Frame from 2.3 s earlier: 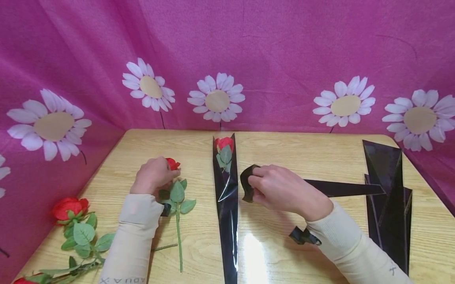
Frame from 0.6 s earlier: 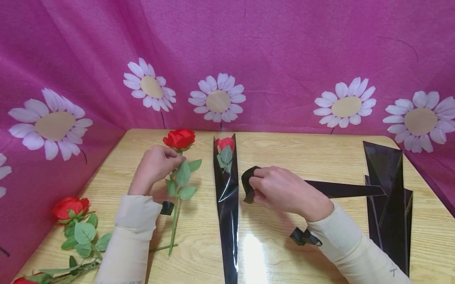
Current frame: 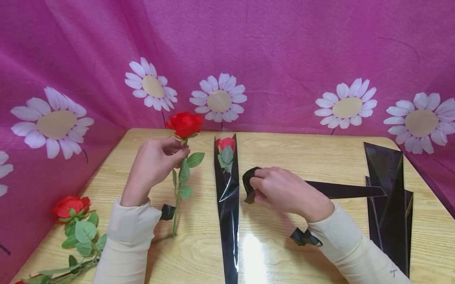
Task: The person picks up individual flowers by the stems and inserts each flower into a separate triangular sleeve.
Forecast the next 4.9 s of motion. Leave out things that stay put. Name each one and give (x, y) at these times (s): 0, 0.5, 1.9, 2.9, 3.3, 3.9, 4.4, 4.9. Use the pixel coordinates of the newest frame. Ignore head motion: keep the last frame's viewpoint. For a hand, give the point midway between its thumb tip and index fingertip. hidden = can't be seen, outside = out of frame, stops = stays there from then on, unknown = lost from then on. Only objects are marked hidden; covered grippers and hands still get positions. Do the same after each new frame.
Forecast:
red rose with leafy stem: (183, 156) (187, 152) (183, 144) (180, 141) (193, 142) (206, 147) (219, 153) (229, 157)
black triangular flower sleeve: (314, 189) (314, 188) (317, 190) (320, 191) (321, 192) (322, 192) stops
left hand: (193, 150) (196, 148) (189, 140) (187, 128) (200, 136) (214, 142) (224, 147) (235, 154)

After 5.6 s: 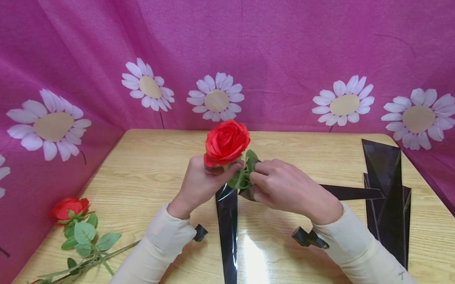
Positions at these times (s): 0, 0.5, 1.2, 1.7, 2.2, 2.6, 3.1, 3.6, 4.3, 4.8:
red rose with leafy stem: (236, 162) (237, 164) (240, 168) (244, 174) (245, 176) (250, 169) (248, 170) (250, 175) (252, 177) (252, 179)
black triangular flower sleeve: (323, 190) (322, 188) (324, 186) (325, 184) (327, 183) (334, 179) (329, 178) (327, 179) (338, 190) (346, 197)
left hand: (240, 160) (243, 161) (246, 165) (248, 171) (247, 175) (234, 162) (233, 160) (245, 172) (247, 174) (249, 175)
right hand: (259, 186) (258, 187) (258, 186) (258, 186) (258, 183) (265, 176) (264, 179) (263, 182) stops

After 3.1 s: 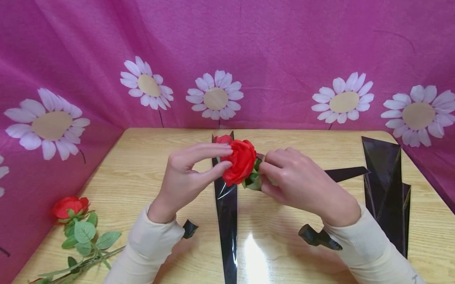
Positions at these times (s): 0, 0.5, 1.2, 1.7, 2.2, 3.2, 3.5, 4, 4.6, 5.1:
red rose with leafy stem: (247, 168) (250, 173) (251, 175) (251, 177) (252, 180) (251, 191) (253, 192) (253, 195) (253, 197) (253, 185)
black triangular flower sleeve: (328, 176) (326, 177) (337, 188) (345, 194) (348, 197) (319, 211) (319, 212) (319, 213) (313, 219) (312, 217)
left hand: (232, 158) (244, 170) (246, 172) (249, 174) (253, 179) (256, 183) (256, 181) (257, 184) (257, 187) (245, 170)
right hand: (264, 177) (262, 180) (263, 180) (261, 181) (260, 183) (255, 188) (255, 186) (255, 186) (254, 188) (256, 180)

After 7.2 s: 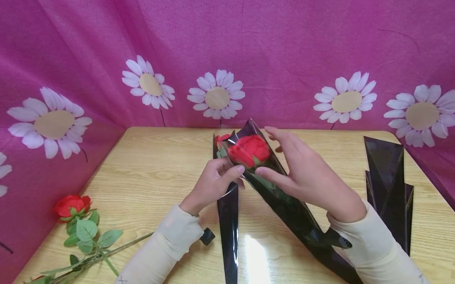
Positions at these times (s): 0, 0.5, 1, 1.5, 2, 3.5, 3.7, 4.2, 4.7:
red rose with leafy stem: (256, 162) (245, 154) (249, 146) (253, 139) (255, 141) (246, 150) stops
black triangular flower sleeve: (291, 210) (264, 199) (257, 192) (255, 189) (256, 192) (250, 200) stops
left hand: (248, 166) (236, 152) (245, 160) (245, 165) (238, 160) stops
right hand: (261, 152) (257, 166) (255, 156) (257, 153) (260, 159) (270, 158) (276, 155) (296, 141) (348, 146)

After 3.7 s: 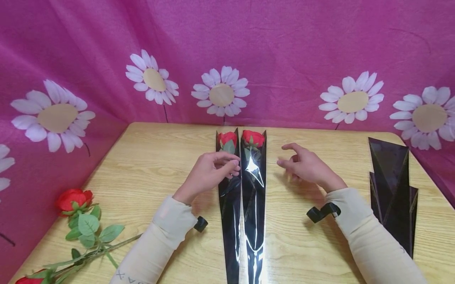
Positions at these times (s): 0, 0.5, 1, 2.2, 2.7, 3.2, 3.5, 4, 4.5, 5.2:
black triangular flower sleeve: (392, 198) (392, 198) (392, 198) (378, 193) (374, 196) (323, 182) (286, 193) (279, 201) (273, 208) (269, 210)
right hand: (279, 154) (301, 140) (353, 147) (378, 155) (369, 142) (330, 135) (303, 143) (271, 161) (250, 176) (248, 179)

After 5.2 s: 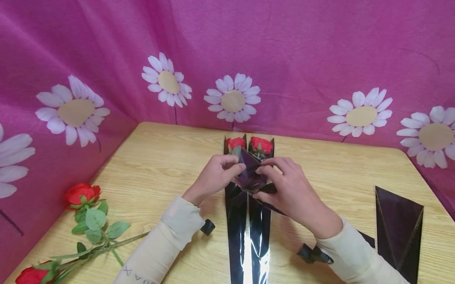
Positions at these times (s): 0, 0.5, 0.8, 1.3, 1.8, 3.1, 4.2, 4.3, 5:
black triangular flower sleeve: (290, 212) (299, 221) (299, 222) (301, 225) (303, 227) (305, 228) (304, 231) (304, 231) (305, 239)
left hand: (245, 170) (252, 175) (256, 182) (262, 190) (263, 194) (261, 191) stops
right hand: (258, 184) (262, 188) (263, 184) (264, 191) (265, 194) (270, 199) (271, 204) stops

